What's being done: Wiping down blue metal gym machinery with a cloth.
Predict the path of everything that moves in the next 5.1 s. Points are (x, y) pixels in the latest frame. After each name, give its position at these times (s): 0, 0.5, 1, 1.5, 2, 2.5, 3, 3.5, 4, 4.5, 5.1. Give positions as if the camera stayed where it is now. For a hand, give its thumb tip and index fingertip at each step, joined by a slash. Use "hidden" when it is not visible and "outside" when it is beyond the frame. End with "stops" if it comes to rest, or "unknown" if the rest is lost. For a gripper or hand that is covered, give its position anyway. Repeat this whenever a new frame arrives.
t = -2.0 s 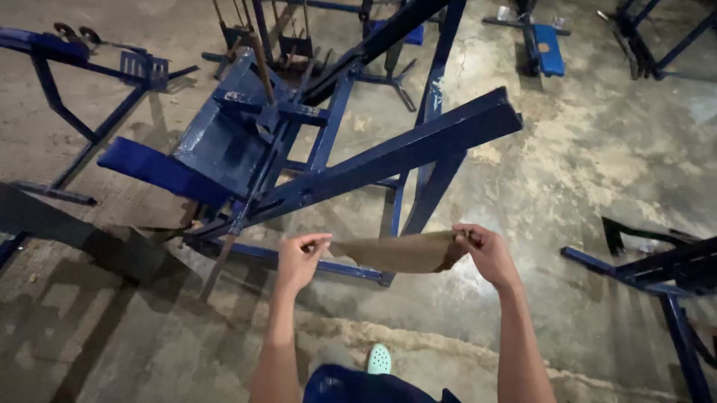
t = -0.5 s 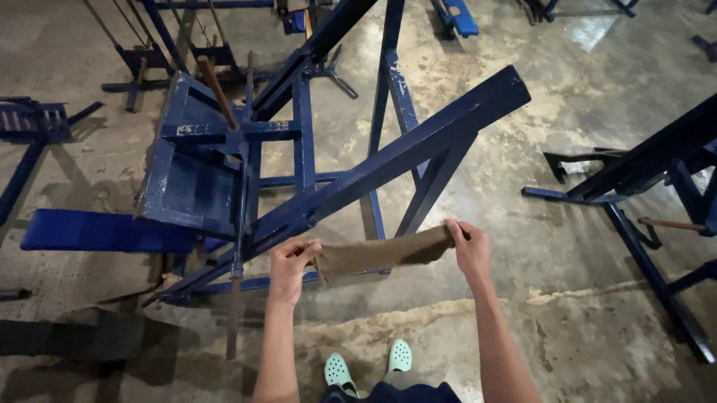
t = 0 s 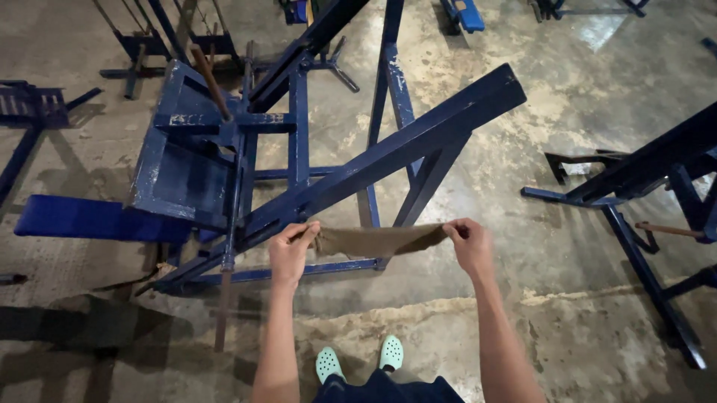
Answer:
brown cloth: (381, 240) (375, 248) (378, 241) (423, 252) (593, 249) (565, 222) (499, 149) (439, 117) (450, 143) (423, 157) (418, 147)
left hand: (317, 227)/(315, 225) (346, 221)/(342, 224) (384, 236)/(377, 229) (422, 226)/(426, 222) (544, 219)/(541, 214) (546, 180)/(536, 174) (489, 167)/(481, 143) (442, 141)/(424, 125) (442, 151)/(433, 161) (447, 188)/(447, 197) (445, 172)/(431, 169)
right hand: (447, 227)/(450, 225) (404, 217)/(406, 218) (392, 238)/(382, 228) (450, 263)/(456, 249) (635, 245)/(641, 228) (608, 209)/(565, 211) (518, 142)/(503, 147) (451, 105)/(433, 84) (450, 132)/(444, 132) (434, 172)/(411, 167) (432, 158)/(410, 153)

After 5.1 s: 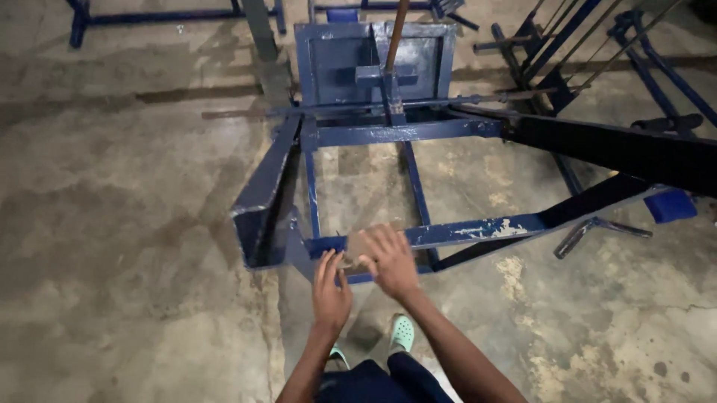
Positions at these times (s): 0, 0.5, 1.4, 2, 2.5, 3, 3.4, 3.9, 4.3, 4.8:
brown cloth: (370, 243) (396, 232) (378, 240) (406, 235) (424, 234) (391, 236) (461, 230) (444, 221) (479, 217) (492, 214)
left hand: (340, 270)/(339, 253) (358, 261)/(353, 236) (357, 247)/(354, 232) (352, 229)/(350, 229) (353, 226)/(348, 233) (354, 224)/(349, 230) (355, 226)/(352, 225) (418, 202)/(414, 195) (422, 202)/(411, 205) (428, 203)/(412, 204)
right hand: (361, 260)/(360, 233) (368, 241)/(366, 221) (353, 258)/(347, 236) (379, 247)/(383, 223) (415, 244)/(418, 220) (371, 259)/(369, 228) (434, 240)/(448, 215) (433, 238)/(431, 212) (454, 225)/(460, 204) (480, 227)/(483, 203)

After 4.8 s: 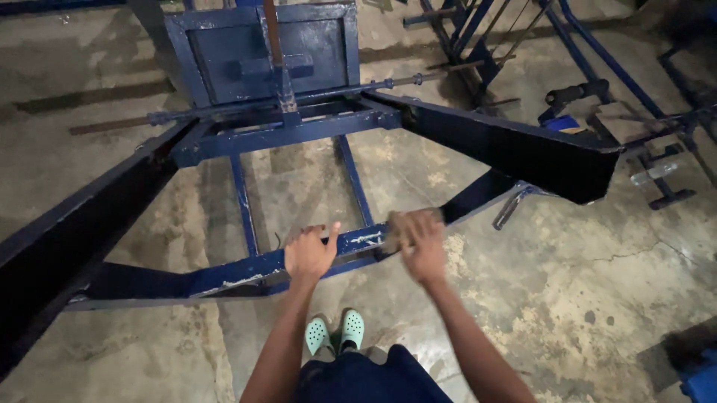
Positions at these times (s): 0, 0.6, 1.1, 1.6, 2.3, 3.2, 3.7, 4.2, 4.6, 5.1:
brown cloth: (411, 227) (374, 239) (388, 236) (432, 231) (395, 263) (365, 248) (268, 272) (234, 292) (357, 263) (323, 270)
left hand: (337, 225)/(324, 226) (336, 226)/(323, 233) (336, 230)/(321, 230) (340, 225)/(326, 237) (384, 292)/(368, 288) (323, 285)/(320, 279) (258, 290)/(250, 285) (246, 316)/(231, 309) (304, 298)/(293, 285) (331, 282)/(313, 266)
right hand: (400, 242)/(400, 216) (369, 263)/(361, 234) (348, 244)/(363, 230) (415, 248)/(421, 219) (408, 271)/(400, 248) (367, 260)/(361, 222) (272, 276)/(255, 248) (250, 301)/(224, 267) (368, 268)/(349, 242) (330, 276)/(308, 252)

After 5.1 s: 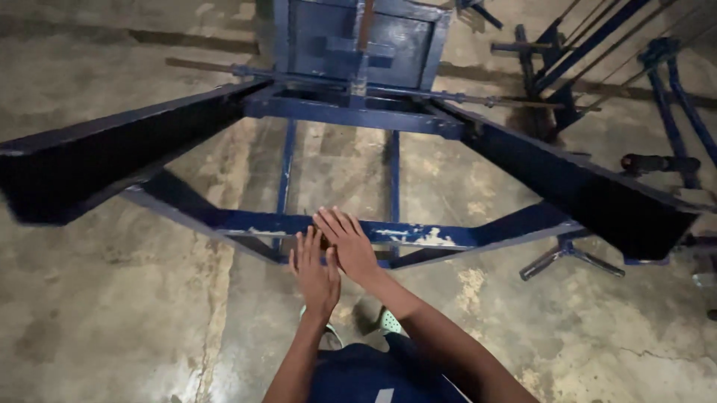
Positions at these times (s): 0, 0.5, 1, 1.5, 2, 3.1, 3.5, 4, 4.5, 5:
brown cloth: (326, 235) (450, 238) (496, 259) (501, 215) (508, 227) (488, 215) (512, 188) (485, 225) (494, 205) (385, 246)
left hand: (330, 249)/(318, 230) (428, 256)/(424, 238) (463, 233)/(467, 226) (478, 215)/(477, 199) (481, 214)/(482, 202) (469, 213)/(478, 214) (517, 205)/(517, 191) (484, 237)/(486, 216) (491, 229)/(495, 207) (376, 244)/(380, 245)
right hand: (330, 244)/(316, 214) (459, 254)/(448, 221) (519, 264)/(502, 250) (481, 214)/(524, 209) (505, 224)/(547, 221) (481, 215)/(501, 196) (543, 212)/(576, 206) (534, 214)/(533, 204) (546, 211)/(522, 192) (393, 253)/(394, 240)

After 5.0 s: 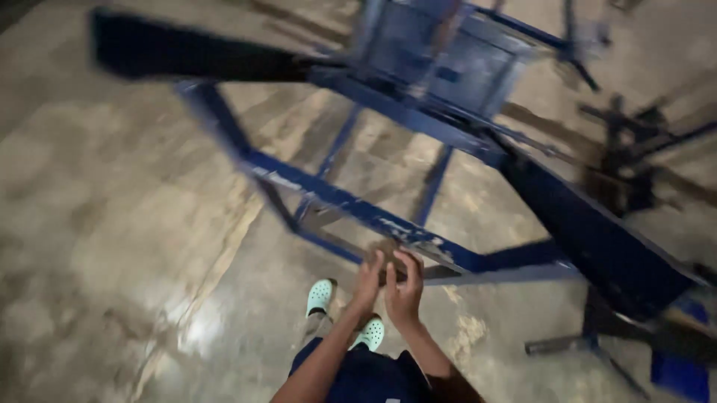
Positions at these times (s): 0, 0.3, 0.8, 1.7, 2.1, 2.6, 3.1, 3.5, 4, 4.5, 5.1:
brown cloth: (388, 257) (298, 233) (219, 154) (220, 137) (230, 162) (266, 165) (221, 129) (231, 146) (239, 163) (244, 194) (250, 194)
left hand: (380, 252)/(384, 256) (284, 232)/(303, 229) (229, 154)/(213, 138) (231, 147)/(201, 121) (245, 174)/(226, 154) (251, 170)/(258, 164) (212, 165)/(216, 160) (212, 164)/(209, 157) (217, 187)/(224, 186) (238, 192)/(238, 191) (260, 186)/(254, 190)
right hand: (390, 264)/(396, 252) (321, 231)/(323, 216) (269, 158)/(269, 150) (250, 152)/(255, 144) (269, 144)/(264, 144) (259, 158)/(266, 154) (217, 148)/(223, 133) (227, 157)/(231, 139) (239, 173)/(241, 158) (251, 199)/(251, 179) (260, 176)/(260, 169)

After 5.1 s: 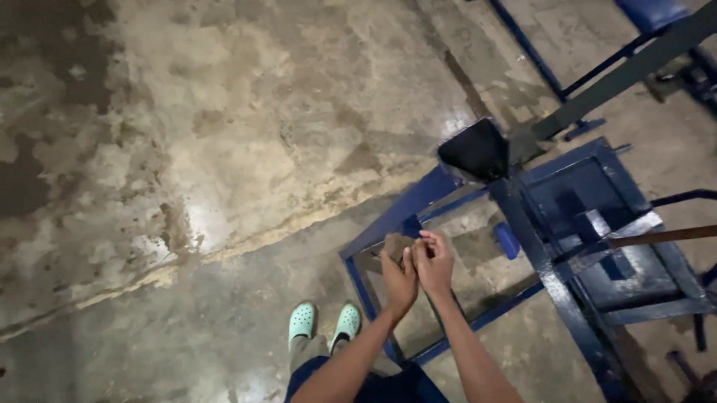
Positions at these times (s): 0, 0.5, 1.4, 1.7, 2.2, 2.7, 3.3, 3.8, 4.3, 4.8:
brown cloth: (397, 247) (386, 242) (370, 250) (374, 253) (379, 237) (364, 244) (366, 253) (366, 276) (379, 260) (391, 246)
left hand: (413, 250)/(399, 244) (387, 231)/(381, 232) (375, 247)/(370, 244) (377, 252)/(368, 254) (385, 240)/(381, 238) (367, 244)/(366, 243) (374, 255)/(364, 256) (367, 271)/(371, 278) (384, 259)/(381, 258) (396, 241)/(392, 242)
right hand: (418, 241)/(421, 233) (404, 243)/(412, 239) (390, 254)/(394, 245) (385, 259)/(387, 251) (398, 245)/(411, 237) (394, 246)/(411, 238) (375, 247)/(389, 242) (374, 268)/(379, 266) (378, 255)/(389, 251) (390, 244)/(412, 245)

